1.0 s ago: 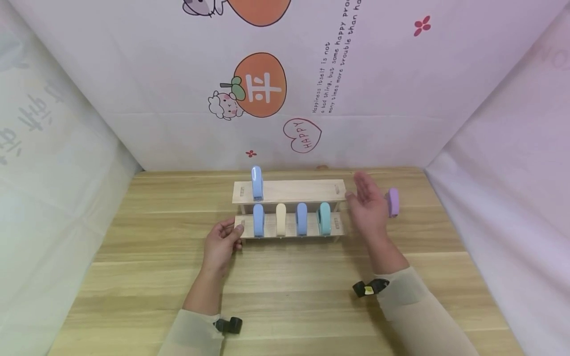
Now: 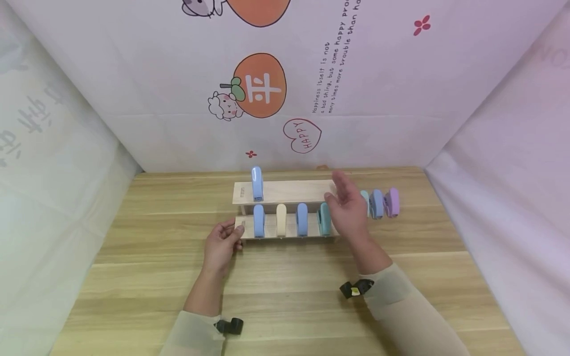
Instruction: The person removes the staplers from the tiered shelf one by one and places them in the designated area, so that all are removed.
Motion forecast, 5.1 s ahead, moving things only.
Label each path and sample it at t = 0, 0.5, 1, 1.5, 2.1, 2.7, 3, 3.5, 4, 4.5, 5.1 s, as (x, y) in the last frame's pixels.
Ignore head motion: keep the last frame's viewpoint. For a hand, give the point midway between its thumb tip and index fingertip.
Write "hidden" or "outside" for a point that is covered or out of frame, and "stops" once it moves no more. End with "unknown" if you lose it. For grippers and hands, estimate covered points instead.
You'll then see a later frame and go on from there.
right hand: (336, 183) (327, 182) (312, 184) (299, 185) (286, 185) (272, 186) (268, 185) (262, 184) (260, 181) (262, 181) (266, 181)

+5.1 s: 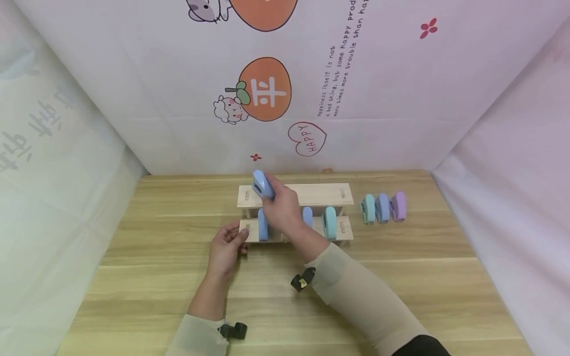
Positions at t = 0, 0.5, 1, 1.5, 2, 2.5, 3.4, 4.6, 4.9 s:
light blue stapler: (263, 185) (272, 184) (283, 183) (294, 183) (303, 184) (313, 184) (332, 185) (362, 192) (370, 193)
right hand: (271, 184) (279, 183) (290, 183) (302, 183) (311, 184) (321, 184) (340, 185) (370, 193) (376, 195)

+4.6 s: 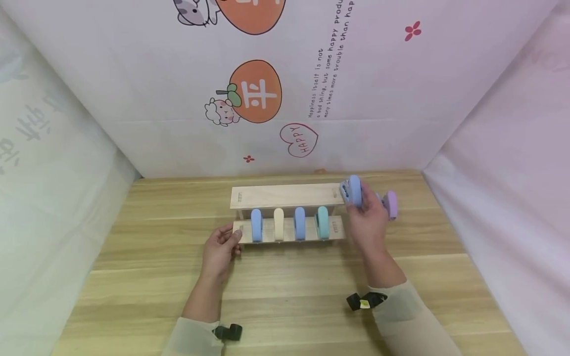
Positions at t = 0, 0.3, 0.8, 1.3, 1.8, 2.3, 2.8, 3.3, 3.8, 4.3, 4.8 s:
light blue stapler: (353, 191) (360, 192) (372, 195) (381, 197) (392, 200) (402, 202) (411, 203) stops
right hand: (360, 192) (367, 194) (379, 196) (389, 200) (400, 202) (410, 205) (417, 204) stops

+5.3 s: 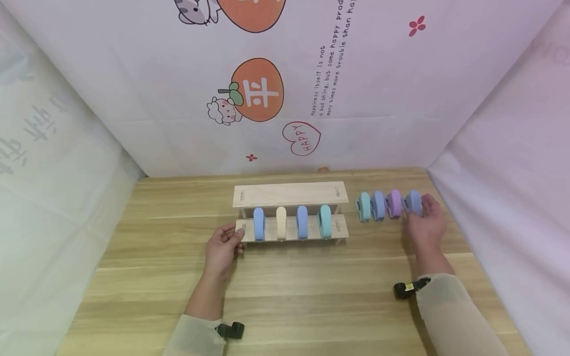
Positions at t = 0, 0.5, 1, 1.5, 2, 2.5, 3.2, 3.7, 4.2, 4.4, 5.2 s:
mint green stapler: (325, 222) (325, 222) (325, 222) (325, 222) (325, 222) (325, 222) (325, 222) (326, 223) (326, 224) (332, 224) (356, 228)
right hand: (423, 203) (420, 203) (412, 202) (398, 205) (375, 212) (348, 219) (329, 220) (332, 222) (333, 223) (339, 223) (363, 227)

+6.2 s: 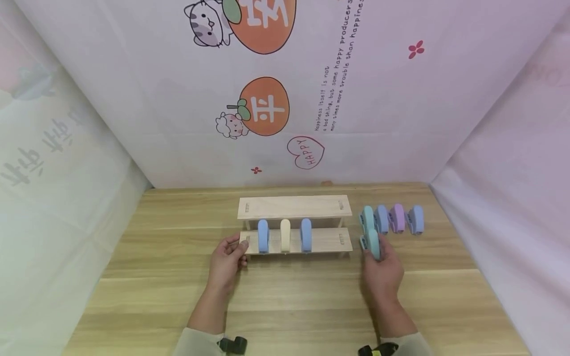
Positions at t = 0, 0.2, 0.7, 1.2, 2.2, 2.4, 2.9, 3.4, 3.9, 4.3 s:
right hand: (379, 242) (381, 243) (381, 244) (380, 245) (382, 240) (377, 239) (354, 239) (336, 238) (320, 237) (312, 236)

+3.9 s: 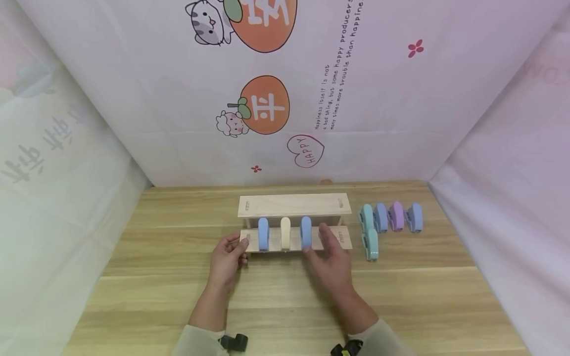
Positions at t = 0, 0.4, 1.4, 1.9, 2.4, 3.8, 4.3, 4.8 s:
periwinkle blue stapler: (306, 232) (306, 232) (306, 233) (309, 234) (318, 233) (344, 235) (357, 235) (372, 237)
right hand: (320, 235) (312, 234) (312, 231) (314, 232) (324, 231) (351, 234) (364, 235) (379, 236)

